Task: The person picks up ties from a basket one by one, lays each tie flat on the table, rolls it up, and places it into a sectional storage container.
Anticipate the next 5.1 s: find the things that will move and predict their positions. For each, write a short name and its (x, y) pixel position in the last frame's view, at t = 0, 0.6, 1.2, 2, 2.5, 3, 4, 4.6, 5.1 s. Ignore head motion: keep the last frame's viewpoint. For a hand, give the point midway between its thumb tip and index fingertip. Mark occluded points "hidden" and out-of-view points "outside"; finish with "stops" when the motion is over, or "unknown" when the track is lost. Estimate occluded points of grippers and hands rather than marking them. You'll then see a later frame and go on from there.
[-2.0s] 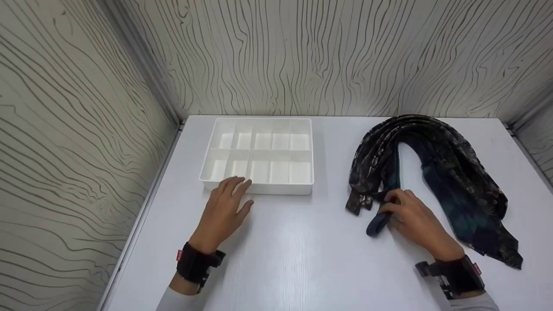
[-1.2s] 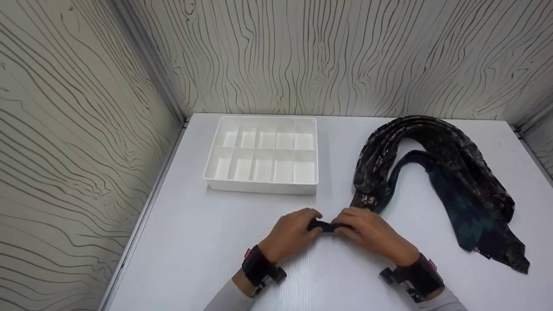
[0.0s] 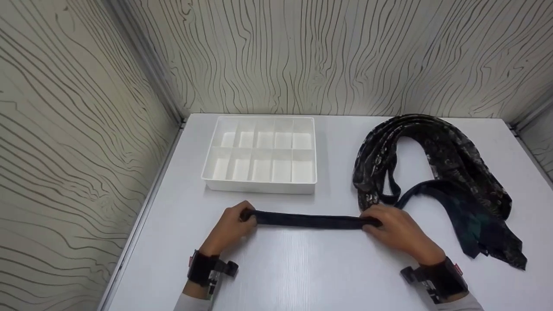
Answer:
navy and green striped tie: (402, 201) (368, 218) (347, 218) (344, 223) (344, 222) (352, 223) (355, 223) (361, 223) (362, 224)
left hand: (264, 225) (239, 226) (222, 220) (213, 213) (216, 214) (234, 213) (249, 214) (262, 217) (265, 221)
right hand: (368, 230) (398, 223) (432, 227) (439, 228) (423, 218) (395, 237) stops

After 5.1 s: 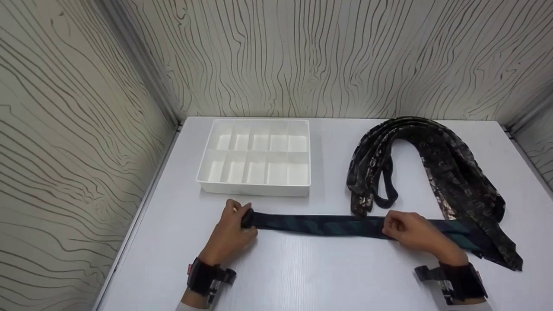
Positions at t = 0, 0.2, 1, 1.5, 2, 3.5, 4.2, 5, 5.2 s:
navy and green striped tie: (356, 226) (356, 226) (368, 227) (363, 227) (361, 227) (350, 228) (344, 228) stops
left hand: (259, 223) (258, 221) (268, 229) (264, 223) (267, 228) (278, 233) (283, 234) (289, 236) (290, 237)
right hand: (389, 237) (389, 238) (293, 229) (267, 225) (270, 228) (280, 233) (284, 232) (287, 235) (291, 237)

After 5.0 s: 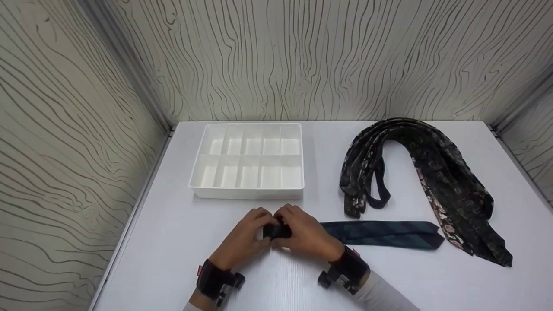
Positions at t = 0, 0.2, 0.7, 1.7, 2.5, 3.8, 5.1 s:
navy and green striped tie: (335, 232) (335, 231) (335, 232) (288, 231) (290, 234) (295, 234) (300, 238)
left hand: (283, 240) (285, 240) (287, 240) (293, 241) (297, 244) (303, 244) (308, 246)
right hand: (282, 239) (285, 240) (287, 239) (294, 238) (297, 240) (301, 242) (307, 244)

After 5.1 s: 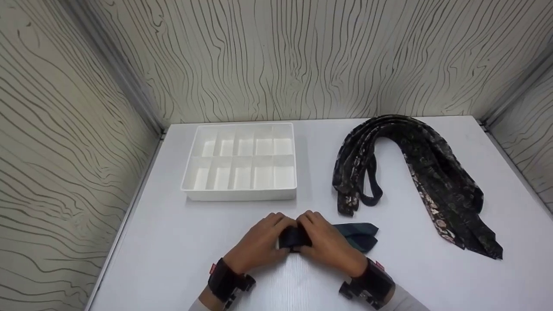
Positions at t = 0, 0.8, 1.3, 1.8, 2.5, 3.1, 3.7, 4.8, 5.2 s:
navy and green striped tie: (294, 238) (294, 239) (296, 240) (295, 241) (297, 243) (303, 242) (301, 240) (295, 230) (285, 213)
left hand: (301, 245) (302, 248) (303, 248) (304, 249) (303, 250) (310, 240) (303, 234) (304, 236) (295, 219)
right hand: (302, 243) (301, 246) (304, 247) (304, 248) (306, 249) (315, 249) (313, 246) (304, 238) (311, 216)

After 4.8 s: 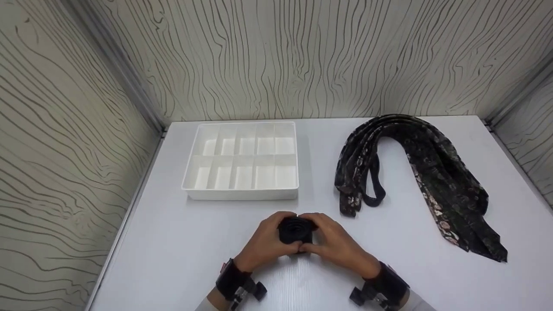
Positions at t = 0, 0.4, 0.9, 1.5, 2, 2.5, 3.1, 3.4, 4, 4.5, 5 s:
navy and green striped tie: (296, 231) (287, 214) (283, 171) (285, 162) (287, 160) (287, 161) (287, 163) (286, 171) stops
dark tie with ring pattern: (408, 135) (408, 135) (408, 135) (408, 135) (408, 135) (408, 135) (408, 135) (408, 135) (408, 135) (406, 135) (401, 150)
left hand: (306, 237) (297, 219) (292, 176) (291, 168) (293, 170) (293, 170) (292, 172) (287, 174) (288, 178) (306, 199) (340, 224)
right hand: (306, 239) (312, 217) (307, 189) (303, 190) (302, 190) (303, 191) (302, 191) (302, 191) (338, 187) (376, 211) (345, 218)

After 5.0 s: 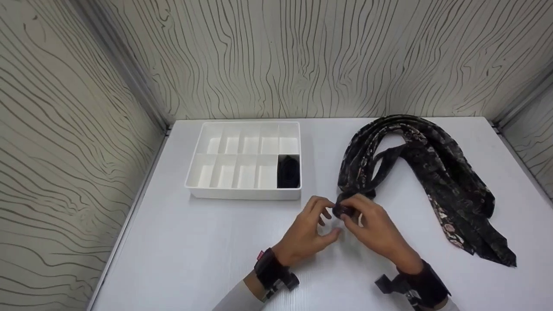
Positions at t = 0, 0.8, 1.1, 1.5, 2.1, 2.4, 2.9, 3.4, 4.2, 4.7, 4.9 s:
dark tie with ring pattern: (406, 151) (393, 167) (377, 181) (360, 200) (343, 211) (338, 221) (337, 223) (337, 220) (330, 220) stops
left hand: (343, 224) (288, 210) (268, 215) (245, 211) (215, 208) (204, 212) (191, 207) (197, 217) (216, 214) (227, 214) (229, 216)
right hand: (348, 219) (388, 203) (426, 203) (439, 215) (451, 222) (443, 229) (465, 229) (448, 228) (348, 231) stops

